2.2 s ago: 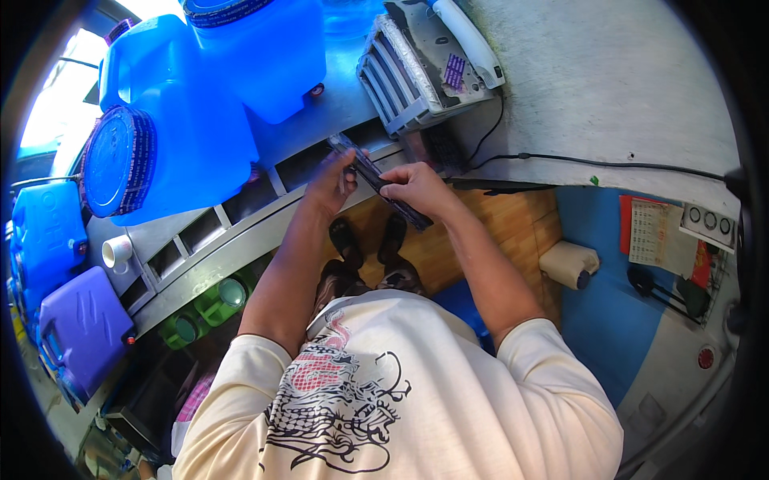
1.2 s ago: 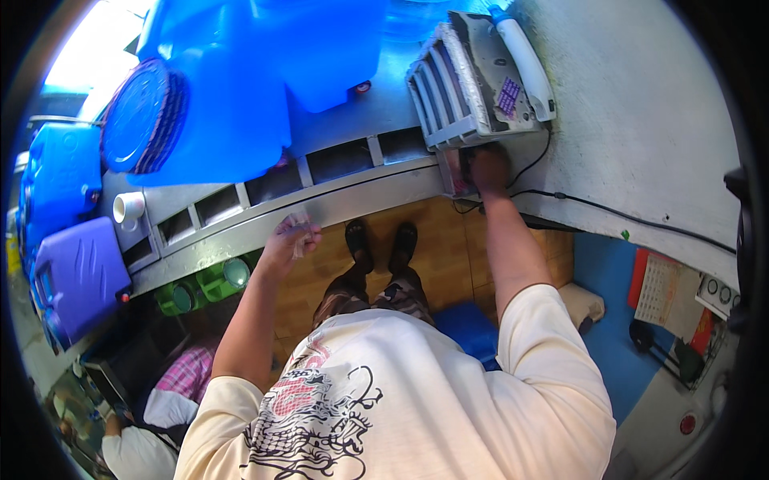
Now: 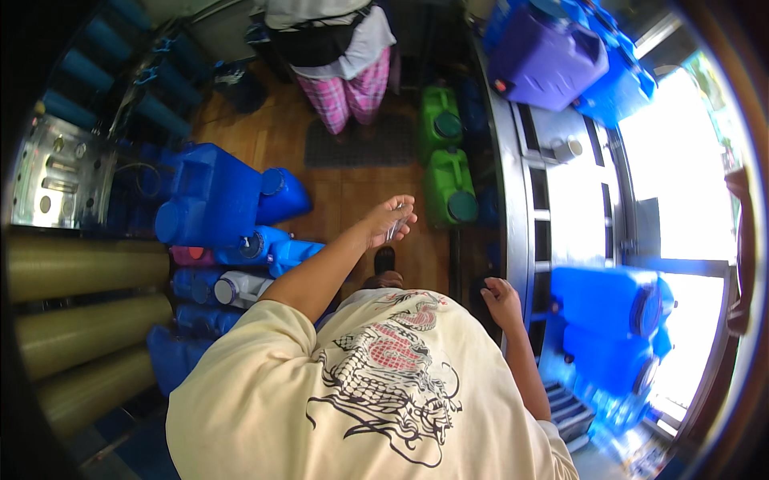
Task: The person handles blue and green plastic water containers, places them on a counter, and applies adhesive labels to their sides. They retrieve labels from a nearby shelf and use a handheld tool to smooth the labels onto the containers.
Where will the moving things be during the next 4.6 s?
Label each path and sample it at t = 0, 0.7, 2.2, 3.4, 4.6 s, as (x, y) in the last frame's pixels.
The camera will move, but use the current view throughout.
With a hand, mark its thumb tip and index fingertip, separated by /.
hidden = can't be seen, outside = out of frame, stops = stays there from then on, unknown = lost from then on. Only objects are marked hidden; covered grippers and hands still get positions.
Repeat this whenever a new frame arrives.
small clear plastic seal: (395, 223) hidden (143, 139) hidden hidden
left hand: (412, 203)/(411, 204) (358, 90)/(360, 99) (140, 140)/(149, 148) (137, 147)/(149, 146) (491, 178)/(501, 167)
right hand: (484, 292)/(488, 281) (352, 124)/(346, 127) (144, 137)/(156, 131) (236, 66)/(241, 67) (500, 315)/(504, 316)

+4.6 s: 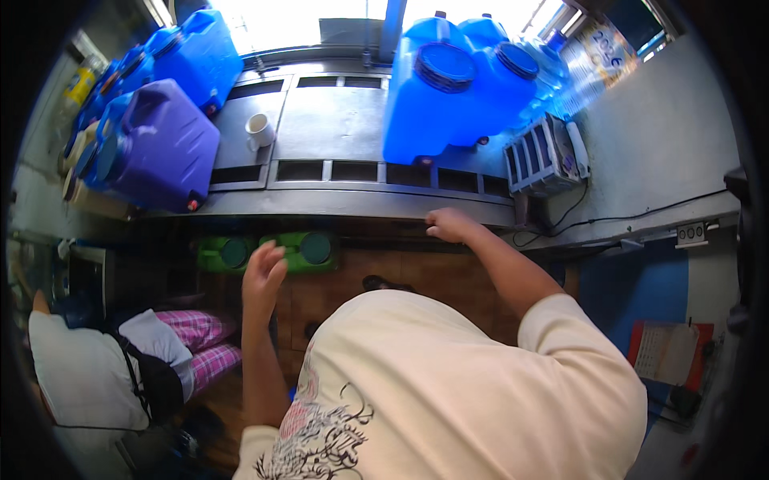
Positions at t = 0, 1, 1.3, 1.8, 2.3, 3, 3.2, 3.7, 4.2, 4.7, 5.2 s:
white corded heat gun with blue tip: (578, 149) (578, 149) (573, 137) (572, 140) (568, 63) (490, 19) (490, 18) (492, 17) (498, 17) (494, 17) (491, 14)
left hand: (283, 263)/(273, 244) (443, 86)/(415, 37) (441, 21)/(414, 9) (424, 10)/(405, 3) (434, 18)/(420, 12) (436, 24)/(426, 18) (437, 22)/(430, 18) (427, 18)/(428, 20) (423, 24)/(426, 13) stops
right hand: (430, 233)/(432, 226) (581, 181)/(595, 175) (571, 166)/(585, 162) (572, 156)/(575, 158) (588, 89)/(573, 84) (513, 28)/(501, 33) (511, 27)/(503, 32) (513, 27)/(503, 32) (513, 27)/(504, 32) (511, 24)/(503, 29) (508, 22)/(501, 26)

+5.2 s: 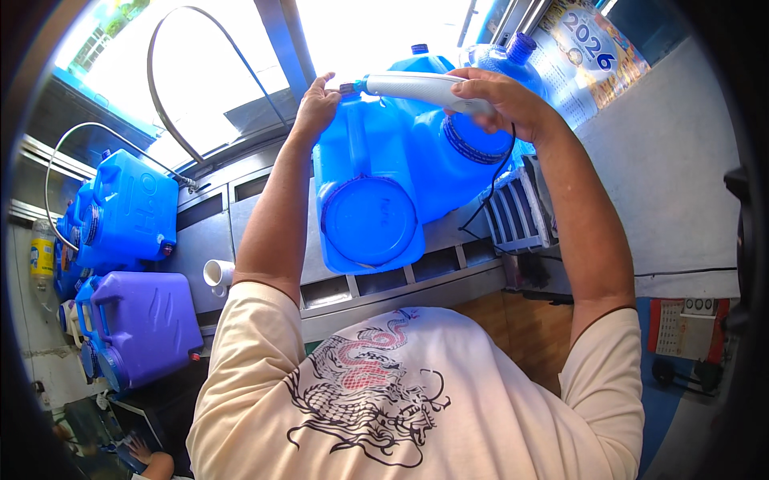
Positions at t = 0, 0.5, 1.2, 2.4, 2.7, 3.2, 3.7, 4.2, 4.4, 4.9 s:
white corded heat gun with blue tip: (424, 89) (424, 94) (424, 83) (499, 227) (482, 283) (455, 285) (436, 281) (434, 285) (433, 285) (427, 290)
left hand: (334, 95)/(331, 75) (333, 95)/(329, 75) (337, 94)/(330, 73) (298, 254)/(304, 261) (367, 272)/(375, 278) (377, 255)/(384, 257) (374, 251)/(385, 252) (377, 252)/(388, 252) (382, 250)/(388, 252) (379, 256)/(383, 256)
right hand: (456, 88)/(444, 83) (456, 91)/(446, 85) (452, 83)/(444, 79) (541, 267)/(527, 231) (502, 303)/(497, 286) (471, 300)/(467, 287) (451, 290)/(447, 279) (452, 295)/(447, 286) (450, 296)/(444, 285) (444, 302)/(437, 291)

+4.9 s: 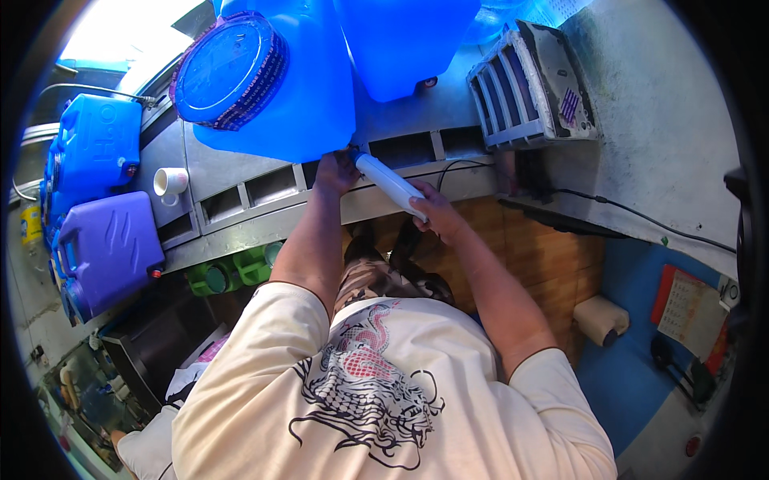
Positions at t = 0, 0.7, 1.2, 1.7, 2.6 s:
white corded heat gun with blue tip: (390, 184) (360, 195) (419, 178) (451, 83) (430, 61)
left hand: (340, 144)/(347, 145) (297, 173)/(300, 171) (212, 85)/outside (269, 112)/(288, 7) (271, 97)/outside
right hand: (410, 201)/(407, 186) (362, 231)/(377, 203) (429, 204)/(437, 181) (528, 125)/(499, 88) (545, 92)/(488, 55)

